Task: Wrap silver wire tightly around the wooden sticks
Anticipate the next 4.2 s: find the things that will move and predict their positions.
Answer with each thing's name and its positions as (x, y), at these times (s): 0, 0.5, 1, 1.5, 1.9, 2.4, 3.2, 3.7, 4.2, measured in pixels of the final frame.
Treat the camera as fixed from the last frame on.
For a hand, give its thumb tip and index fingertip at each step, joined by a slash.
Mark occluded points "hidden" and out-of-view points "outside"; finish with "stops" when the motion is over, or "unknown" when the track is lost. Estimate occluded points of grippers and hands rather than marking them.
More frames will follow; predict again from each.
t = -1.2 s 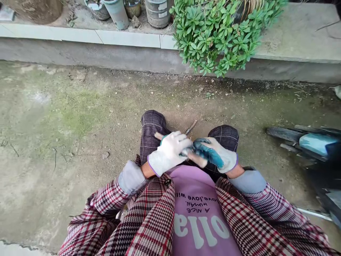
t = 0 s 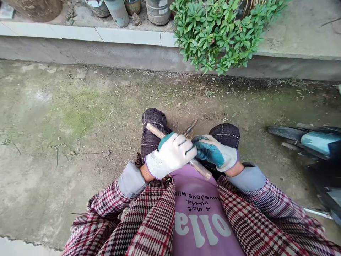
wooden stick: (178, 151) (175, 141) (178, 146) (182, 141) (185, 149) (175, 144) (178, 139) (183, 144) (187, 146)
silver wire: (177, 138) (175, 139) (176, 137) (176, 142) (178, 148) (174, 139) (174, 142) (177, 145) (179, 147)
left hand: (190, 150)/(190, 153) (188, 145)/(187, 143) (191, 145)/(188, 145) (190, 145)/(188, 144) (187, 148)/(187, 147) (188, 147)/(187, 143) (191, 146)/(187, 146) (193, 150)/(189, 149) (190, 148)/(184, 149)
right hand: (194, 143)/(197, 151) (202, 142)/(198, 141) (201, 145)/(197, 143) (198, 144)/(196, 146) (197, 140)/(197, 145) (196, 143)/(191, 142) (199, 146)/(194, 146) (194, 151)/(195, 150) (194, 148)/(196, 148)

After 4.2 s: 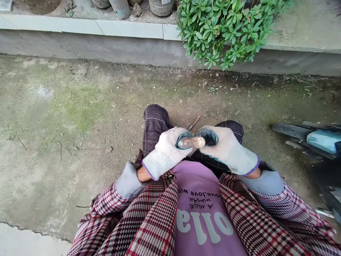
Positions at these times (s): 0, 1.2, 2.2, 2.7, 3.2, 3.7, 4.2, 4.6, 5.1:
wooden stick: (190, 143) (180, 135) (178, 142) (178, 147) (179, 148) (177, 145) (178, 145) (179, 145) (177, 141)
silver wire: (182, 144) (178, 139) (179, 141) (177, 141) (177, 138) (177, 140) (179, 139) (179, 136) (177, 141)
left hand: (193, 145)/(187, 145) (196, 145)/(192, 142) (196, 149)/(196, 148) (193, 146)/(185, 152) (196, 143)/(185, 151) (195, 145)/(191, 148) (196, 146)/(190, 150) (195, 142)/(184, 144) (194, 146)/(190, 146)

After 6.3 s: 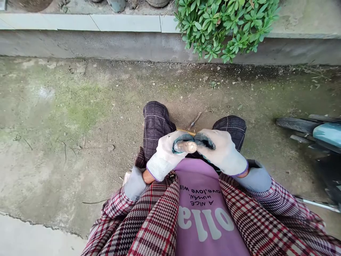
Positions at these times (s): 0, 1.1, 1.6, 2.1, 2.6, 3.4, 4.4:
wooden stick: (184, 146) (174, 143) (176, 136) (174, 140) (173, 140) (171, 138) (176, 134)
silver wire: (177, 146) (173, 133) (174, 141) (173, 131) (172, 132) (171, 133) (173, 137)
left hand: (190, 144)/(192, 141) (187, 138)/(180, 142) (188, 139)/(184, 139) (187, 136)/(180, 139) (187, 139)/(184, 139) (185, 140)/(182, 140) (185, 139)/(183, 139)
right hand: (196, 143)/(196, 145) (196, 140)/(195, 140) (193, 134)/(192, 136) (197, 136)/(193, 133) (195, 136)/(195, 137) (196, 137)/(192, 135) (192, 136)/(194, 138)

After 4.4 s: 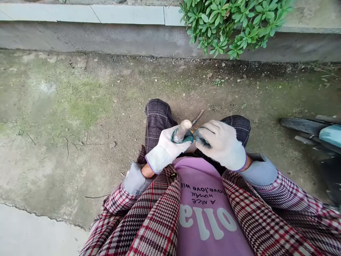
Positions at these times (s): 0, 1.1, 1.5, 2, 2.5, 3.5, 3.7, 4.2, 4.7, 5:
wooden stick: (180, 134) (173, 138) (174, 138) (174, 138) (173, 138) (186, 144) (173, 134) (176, 139) (176, 142) (176, 142)
silver wire: (177, 137) (174, 134) (174, 135) (174, 135) (173, 134) (177, 145) (173, 136) (176, 139) stops
left hand: (189, 139)/(187, 140) (190, 141)/(191, 137) (190, 143)/(190, 139) (191, 142)/(190, 140) (191, 140)/(190, 139) (187, 141)/(188, 138) (189, 143)/(190, 140) (192, 147)/(190, 145) (193, 145)/(189, 145) (194, 145)/(188, 148)
right hand: (197, 137)/(198, 139) (207, 136)/(203, 132) (201, 139)/(198, 136) (198, 140)/(195, 140) (201, 141)/(199, 137) (194, 136)/(199, 140) (198, 137)/(199, 134) (191, 142)/(191, 135) (194, 145)/(195, 140) (193, 143)/(192, 143)

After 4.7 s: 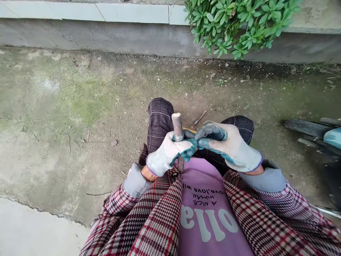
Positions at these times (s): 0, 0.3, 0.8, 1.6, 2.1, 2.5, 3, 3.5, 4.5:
wooden stick: (179, 141) (179, 141) (178, 142) (186, 140) (191, 142) (196, 145) (190, 144) (187, 145) (204, 159)
silver wire: (179, 137) (179, 137) (178, 137) (184, 145) (188, 147) (191, 149) (187, 149) (184, 150) (195, 160)
left hand: (196, 144)/(192, 144) (197, 144)/(190, 147) (198, 147)/(190, 146) (198, 149)/(193, 147) (199, 150)/(195, 146) (201, 151)/(198, 148) (201, 154)/(196, 155) (200, 156)/(198, 157) (202, 163)/(197, 164)
right hand: (198, 144)/(198, 140) (197, 142)/(195, 142) (199, 143)/(194, 143) (200, 144)/(199, 145) (199, 146)/(202, 148) (202, 151)/(209, 156) (200, 153)/(207, 159) (206, 156)/(206, 159) (206, 160)/(209, 164)

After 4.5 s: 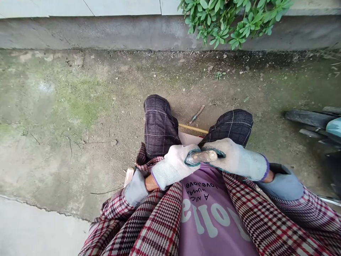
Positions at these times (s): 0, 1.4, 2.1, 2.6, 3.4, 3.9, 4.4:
wooden stick: (201, 156) (180, 136) (170, 123) (168, 129) (169, 130) (176, 136) (176, 136)
silver wire: (192, 157) (193, 129) (186, 116) (193, 127) (192, 127) (190, 129) (191, 132)
left hand: (199, 161)/(194, 162) (197, 133)/(193, 131) (187, 116)/(184, 114) (175, 110)/(171, 116) (164, 102)/(165, 118) (178, 107)/(175, 123) (180, 108)/(176, 123)
right hand: (203, 157)/(207, 161) (202, 137)/(199, 130) (209, 129)/(205, 128) (225, 134)/(220, 134) (213, 132)/(209, 122) (200, 128)/(197, 140) (200, 137)/(204, 140)

